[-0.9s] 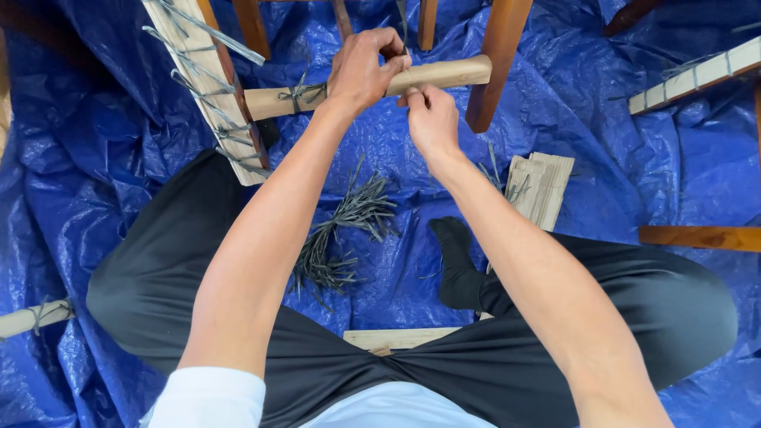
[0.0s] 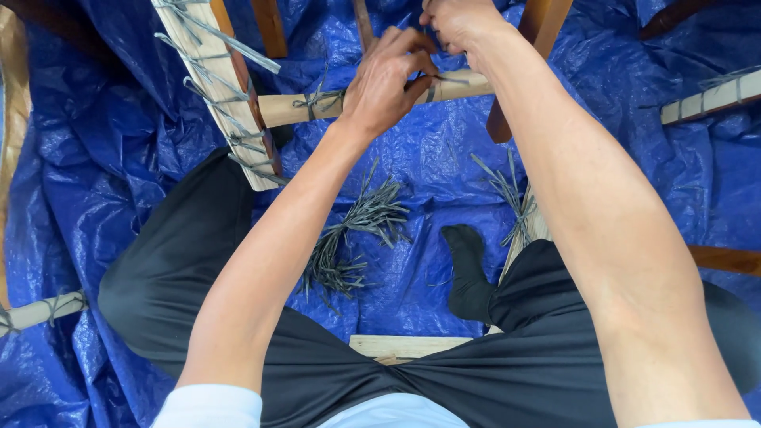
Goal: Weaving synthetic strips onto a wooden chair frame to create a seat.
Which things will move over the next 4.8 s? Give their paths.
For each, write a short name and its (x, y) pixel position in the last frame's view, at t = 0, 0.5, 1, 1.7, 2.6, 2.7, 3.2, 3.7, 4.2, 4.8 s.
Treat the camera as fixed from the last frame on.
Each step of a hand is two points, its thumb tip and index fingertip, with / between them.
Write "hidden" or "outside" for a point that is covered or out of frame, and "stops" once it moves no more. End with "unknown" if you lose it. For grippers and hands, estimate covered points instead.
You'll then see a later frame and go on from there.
dark gray synthetic tying strip: (432, 78) (430, 86) (423, 79) (416, 85) (417, 91) (418, 93) (415, 92) (423, 96) stops
left hand: (432, 82)/(430, 73) (429, 76)/(425, 72) (420, 67)/(412, 61) (417, 63)/(405, 55) (413, 58)/(407, 48) (414, 57)/(410, 45) (410, 51)/(404, 52) (420, 66)/(413, 68) (427, 78)/(422, 79) (417, 64)/(417, 63)

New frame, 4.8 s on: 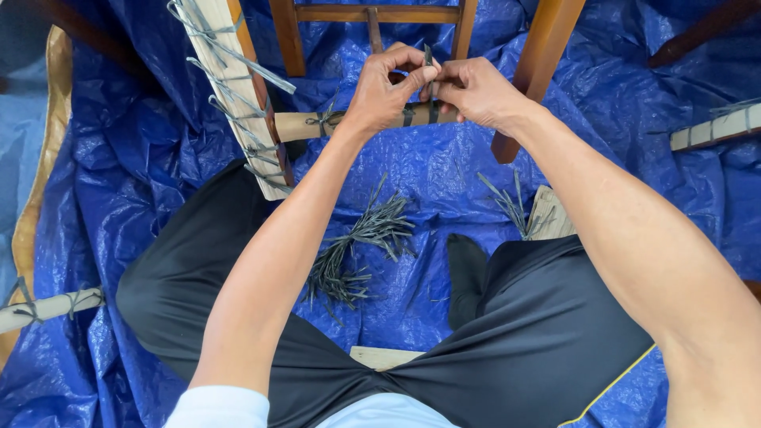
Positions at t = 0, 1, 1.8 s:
left hand: (434, 71)/(434, 70) (428, 55)/(410, 70) (425, 52)/(409, 70)
right hand: (428, 89)/(425, 95) (432, 79)/(422, 95) (441, 72)/(425, 88)

